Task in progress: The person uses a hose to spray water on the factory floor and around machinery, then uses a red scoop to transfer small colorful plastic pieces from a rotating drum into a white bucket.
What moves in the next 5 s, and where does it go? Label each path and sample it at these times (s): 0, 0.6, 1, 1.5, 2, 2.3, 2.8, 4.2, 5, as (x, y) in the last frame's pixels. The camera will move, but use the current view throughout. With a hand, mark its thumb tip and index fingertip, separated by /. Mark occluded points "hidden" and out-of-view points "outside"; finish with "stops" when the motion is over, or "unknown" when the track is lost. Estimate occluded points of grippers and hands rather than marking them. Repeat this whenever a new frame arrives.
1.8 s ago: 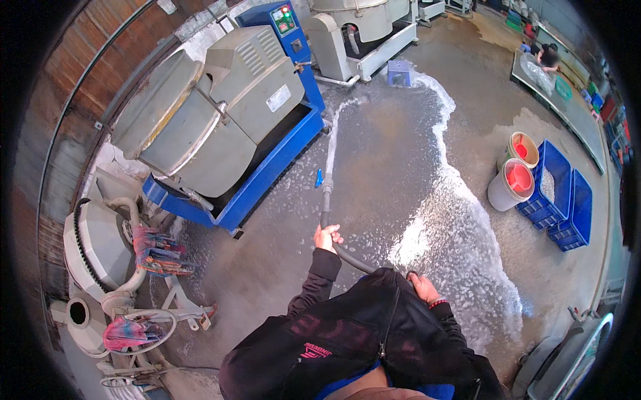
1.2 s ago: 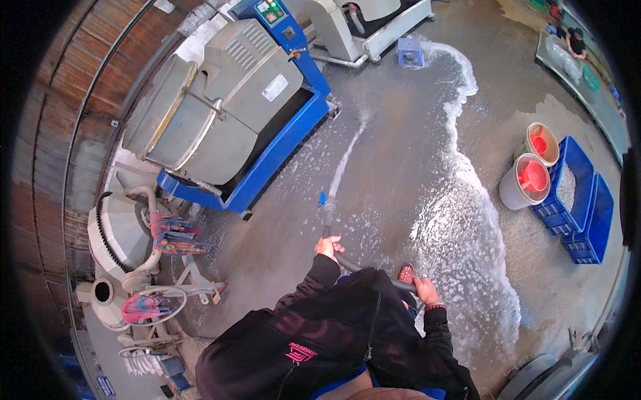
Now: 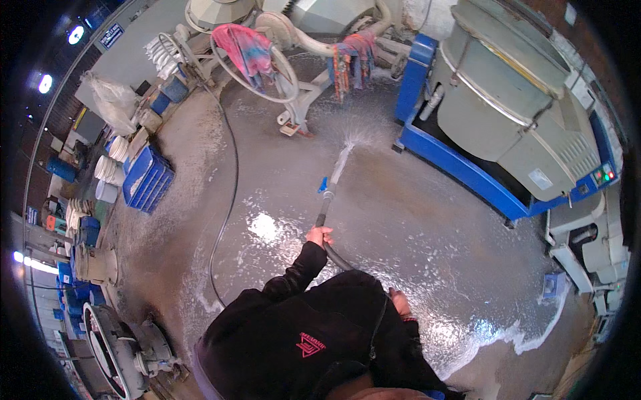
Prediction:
grey water hose with blue valve nozzle: (337, 258) (337, 186) (335, 176) (290, 185) (250, 176) (226, 161) (212, 116) (231, 51) (269, 24)
left hand: (330, 229)/(323, 229) (333, 156)/(328, 153) (333, 144)/(330, 143) (294, 184)/(296, 185) (234, 159)/(234, 160) (216, 144)/(216, 147) (209, 111)/(210, 113) (235, 37)/(237, 38) (275, 15)/(278, 17)
right hand: (387, 301)/(388, 292) (388, 221)/(389, 220) (385, 207)/(384, 208) (363, 200)/(366, 201) (297, 163)/(299, 165) (272, 149)/(275, 150) (253, 125)/(257, 127) (251, 60)/(251, 65) (272, 28)/(272, 33)

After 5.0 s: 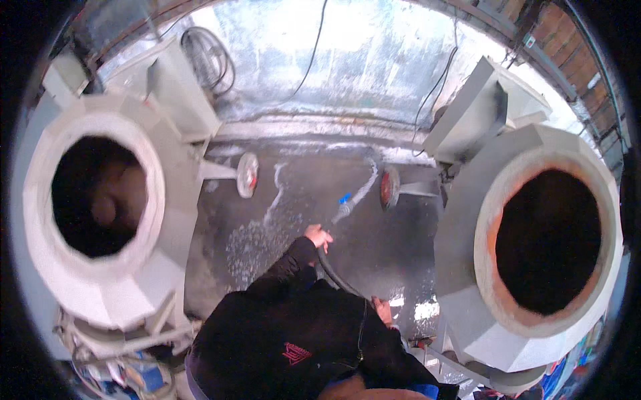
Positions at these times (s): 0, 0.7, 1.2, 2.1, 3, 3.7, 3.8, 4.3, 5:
grey water hose with blue valve nozzle: (332, 274) (315, 182) (336, 176) (326, 163) (321, 157) (354, 285) (363, 314) outside outside
left hand: (331, 239)/(323, 228) (315, 147)/(314, 150) (337, 144)/(334, 145) (331, 128)/(330, 130) (340, 160)/(338, 158) (397, 313)/(392, 307) (408, 350)/(407, 344) outside (361, 384)/(360, 384)
right hand: (373, 298)/(373, 303) (355, 218)/(355, 216) (368, 198)/(368, 209) (355, 187)/(353, 201) (319, 195)/(309, 207) (314, 286)/(308, 270) (327, 300)/(323, 292) outside outside

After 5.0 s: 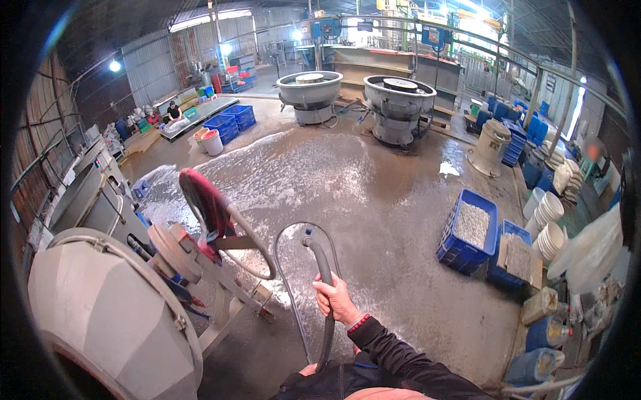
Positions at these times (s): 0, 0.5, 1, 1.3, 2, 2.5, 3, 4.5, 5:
grey water hose with blue valve nozzle: (325, 275) (371, 240) (342, 208) (343, 187) (356, 140) (351, 126) (344, 100) (423, 135) (444, 112)
left hand: (325, 371)/(329, 366) (332, 328)/(324, 332) (308, 306)/(303, 308) (320, 264)/(314, 271) (309, 175)/(307, 174) (315, 124)/(313, 122) (318, 90)/(319, 88) (386, 154)/(385, 155) (443, 108)/(446, 113)
right hand: (315, 284)/(319, 281) (361, 162)/(358, 162) (333, 156)/(330, 157) (345, 132)/(341, 132) (375, 120)/(372, 119) (392, 123)/(391, 123) (387, 108)/(387, 108) (429, 105)/(430, 106) (441, 110)/(442, 110)

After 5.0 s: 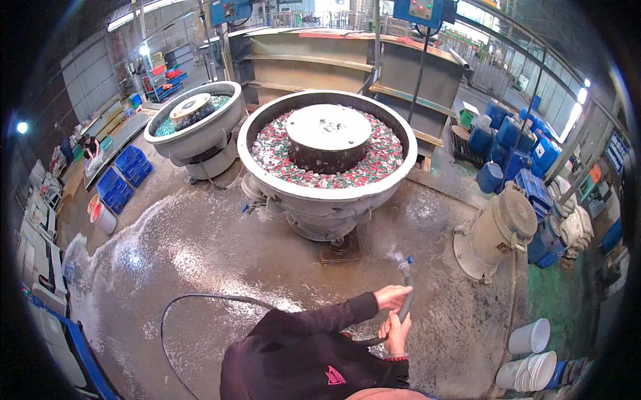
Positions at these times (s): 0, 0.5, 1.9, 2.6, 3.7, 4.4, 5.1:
grey water hose with blue valve nozzle: (403, 314) (451, 266) (470, 162) (468, 136) (436, 104) (427, 100) (436, 119)
left hand: (409, 287)/(412, 294) (453, 242)/(450, 245) (456, 148)/(455, 150) (458, 120)/(456, 123) (437, 101)/(435, 104) (435, 97)/(434, 99) (443, 109)/(442, 113)
right hand: (392, 312)/(395, 313) (445, 275)/(447, 274) (474, 174)/(473, 173) (471, 149)/(470, 148) (423, 96)/(416, 101) (405, 89)/(401, 91) (417, 118)/(414, 121)

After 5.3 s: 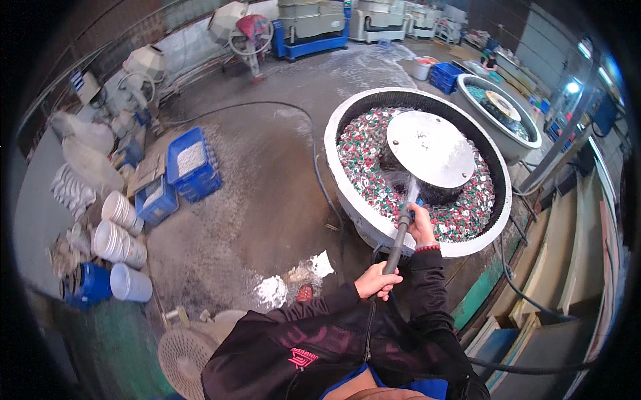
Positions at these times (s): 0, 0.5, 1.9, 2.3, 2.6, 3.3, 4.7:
grey water hose with blue valve nozzle: (396, 250) (353, 222) (367, 281) (400, 304) (391, 285) (374, 258) (379, 253)
left hand: (401, 278)/(395, 273) (351, 247)/(348, 241) (362, 307)/(361, 297) (388, 334)/(389, 322) (389, 319)/(386, 307) (372, 294)/(370, 283) (369, 284)/(372, 274)
right hand: (409, 205)/(405, 206) (373, 180)/(374, 178) (395, 246)/(393, 243) (442, 262)/(444, 252) (417, 228)/(420, 216) (397, 207)/(397, 198) (417, 204)/(422, 197)

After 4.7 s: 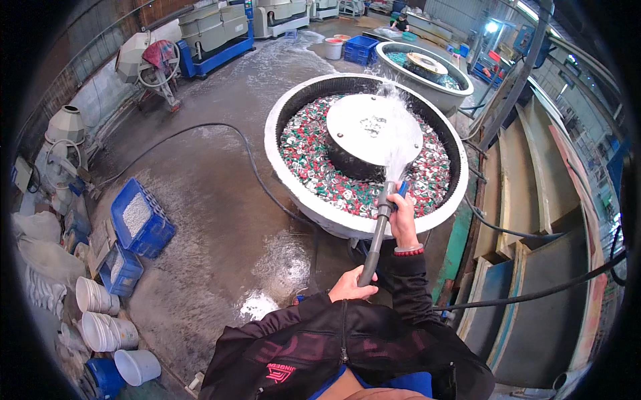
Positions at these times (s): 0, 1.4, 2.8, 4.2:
grey water hose with blue valve nozzle: (373, 258) (267, 219) (300, 230) (491, 240)
left hand: (376, 291)/(374, 280) (250, 249)/(260, 227) (278, 251)/(282, 219) (503, 273)/(486, 242)
right hand: (391, 197)/(392, 188) (286, 157)/(288, 155) (326, 181)/(327, 185) (482, 197)/(472, 191)

